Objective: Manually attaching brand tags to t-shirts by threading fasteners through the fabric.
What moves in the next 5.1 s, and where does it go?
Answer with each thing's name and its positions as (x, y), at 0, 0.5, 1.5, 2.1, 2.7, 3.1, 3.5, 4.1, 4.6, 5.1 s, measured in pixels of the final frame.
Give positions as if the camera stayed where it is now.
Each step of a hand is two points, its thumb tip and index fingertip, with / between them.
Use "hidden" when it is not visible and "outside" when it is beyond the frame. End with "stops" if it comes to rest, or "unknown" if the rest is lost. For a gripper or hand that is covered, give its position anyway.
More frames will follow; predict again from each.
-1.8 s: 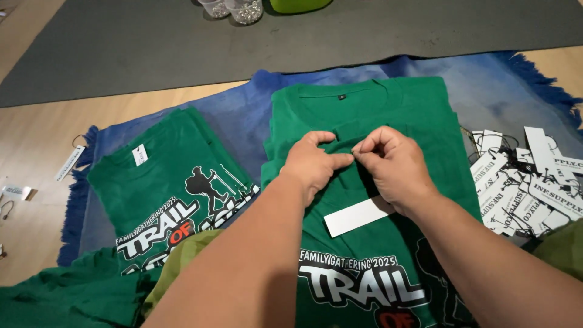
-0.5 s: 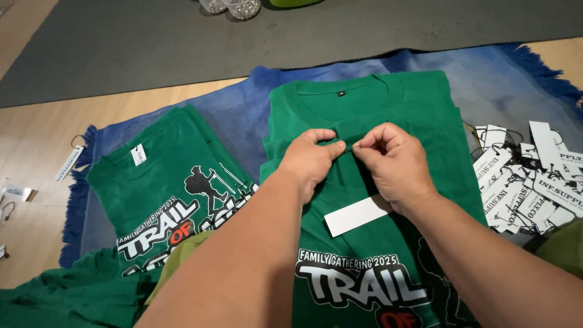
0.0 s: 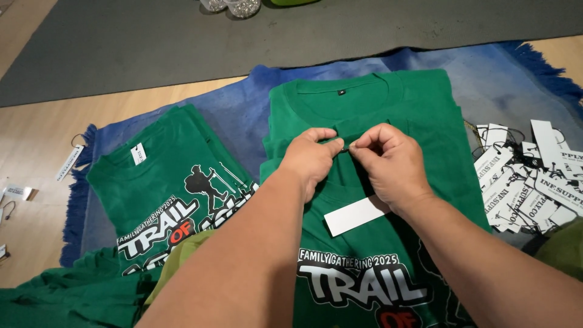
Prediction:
left hand: (341, 142)/(333, 134) (340, 140)/(332, 136) (343, 144)/(333, 136) (348, 147)/(332, 136) (335, 149)/(331, 134) (336, 151)/(333, 137) (347, 153)/(343, 154) (340, 153)/(341, 156) (339, 157)/(343, 163) (336, 157)/(343, 159)
right hand: (355, 152)/(359, 147) (354, 158)/(353, 151) (357, 149)/(360, 145) (355, 156)/(355, 149) (354, 153)/(353, 139) (350, 153)/(342, 138) (355, 151)/(351, 145) (345, 151)/(347, 141) (353, 154)/(350, 150) (356, 155)/(351, 147)

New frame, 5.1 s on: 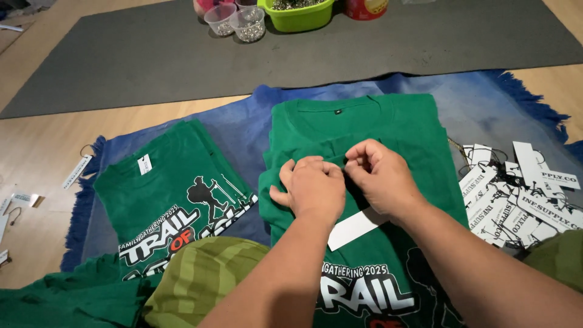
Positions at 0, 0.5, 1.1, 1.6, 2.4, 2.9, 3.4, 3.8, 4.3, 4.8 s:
green printed t-shirt: (369, 254) (367, 252) (368, 253) (363, 257) (346, 260) (352, 259) (352, 259) (352, 259) (360, 258) (361, 256)
white brand tag with black string: (358, 227) (355, 228) (356, 228) (358, 228) (358, 189) (359, 201) (347, 203) (354, 200) (347, 204) (351, 206)
left hand: (333, 172)/(340, 175) (335, 170)/(329, 173) (336, 166)/(330, 171) (289, 176)/(285, 180) (247, 162)/(255, 154) (317, 211)/(316, 219) (343, 230)/(352, 228) (338, 222)/(349, 230) (351, 213)/(340, 213) (342, 212)/(343, 218)
right hand: (351, 171)/(347, 164) (352, 177)/(344, 173) (347, 172)/(343, 163) (372, 162)/(360, 155) (361, 209)/(369, 193) (368, 198)/(358, 197) (358, 202)/(349, 199) (357, 202)/(354, 199) (367, 182)/(365, 178) (371, 167)/(370, 161)

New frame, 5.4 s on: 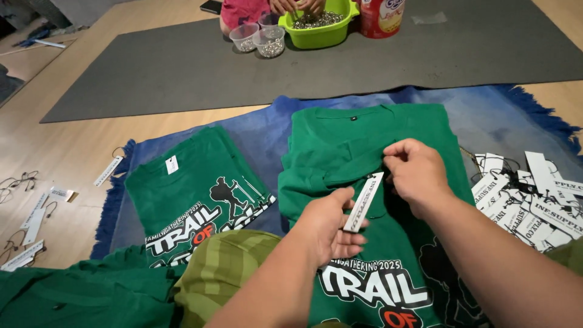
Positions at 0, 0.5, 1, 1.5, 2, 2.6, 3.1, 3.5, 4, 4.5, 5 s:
green printed t-shirt: (378, 248) (376, 250) (383, 250) (379, 248) (377, 249) (380, 250) (378, 246) (379, 246) (379, 247) (379, 241) (373, 227)
white brand tag with black string: (363, 202) (362, 208) (373, 203) (376, 198) (363, 169) (361, 188) (366, 180) stops
left hand: (349, 192)/(352, 210) (349, 205)/(347, 209) (362, 203)/(359, 208) (350, 195)/(357, 193) (350, 219)/(348, 218) (361, 219)/(358, 212) (345, 215)/(336, 205) (359, 214)/(358, 211) (365, 205)/(363, 211) (309, 180)/(322, 164) (302, 147)/(299, 140)
right hand: (388, 159)/(386, 155) (386, 164)/(382, 159) (377, 198)/(380, 202) (379, 196)/(381, 194) (377, 167)/(372, 170) (370, 192)/(370, 190) (390, 188)/(386, 182) (390, 221)/(396, 220) (385, 206)/(385, 213) (401, 179)/(391, 165) (416, 147)/(410, 126)

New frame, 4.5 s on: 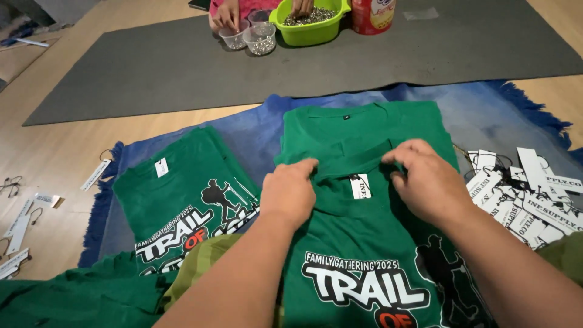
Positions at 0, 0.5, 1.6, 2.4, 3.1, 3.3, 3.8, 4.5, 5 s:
green printed t-shirt: (373, 242) (369, 231) (374, 238) (374, 238) (358, 219) (340, 213) (245, 205) (194, 200) (188, 201)
white brand tag with black string: (360, 187) (360, 187) (360, 187) (360, 176) (349, 173) (319, 166) (207, 171) (162, 164) (166, 168)
left hand: (303, 181)/(316, 165) (295, 147)/(293, 140) (295, 172)/(301, 148) (272, 163)/(277, 164) (294, 206)/(302, 195) (268, 194)/(273, 187) (159, 195)/(158, 188) (134, 248)/(125, 241) (113, 250)/(115, 252)
right hand: (396, 178)/(385, 165) (411, 146)/(405, 125) (419, 166)/(401, 127) (445, 162)/(455, 155) (412, 197)/(405, 200) (369, 177)/(366, 168) (232, 164)/(230, 149) (227, 197)/(239, 173) (232, 204)/(226, 191)

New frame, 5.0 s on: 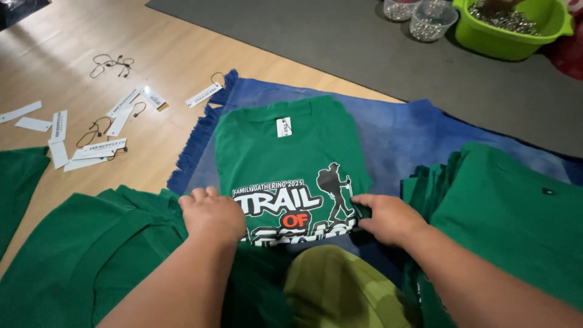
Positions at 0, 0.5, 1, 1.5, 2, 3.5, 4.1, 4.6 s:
green printed t-shirt: (510, 237) (510, 237) (510, 237) (510, 237) (510, 237) outside outside outside
left hand: (227, 209)/(220, 205) (386, 229)/(380, 194) outside outside outside outside outside outside/(547, 301)
right hand: (361, 222)/(353, 200) (418, 220)/(445, 174) (544, 325)/(578, 292) outside outside outside outside outside

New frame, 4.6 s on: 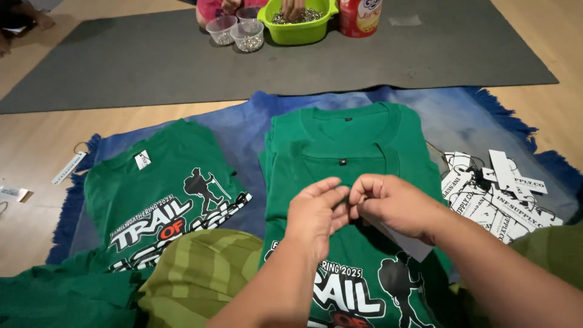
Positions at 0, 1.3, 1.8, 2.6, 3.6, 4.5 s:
green printed t-shirt: (357, 248) (357, 248) (357, 248) (364, 229) (359, 226) (361, 224)
white brand tag with black string: (403, 239) (422, 174) (424, 174) (441, 160) (430, 166) (432, 164)
left hand: (344, 189)/(336, 181) (332, 202)/(317, 188) (335, 200)/(326, 188) (345, 168)/(343, 164) (343, 165)/(340, 161) (340, 165)/(340, 163)
right hand: (361, 209)/(353, 209) (337, 210)/(329, 197) (341, 208)/(343, 205) (361, 162)/(358, 163) stops

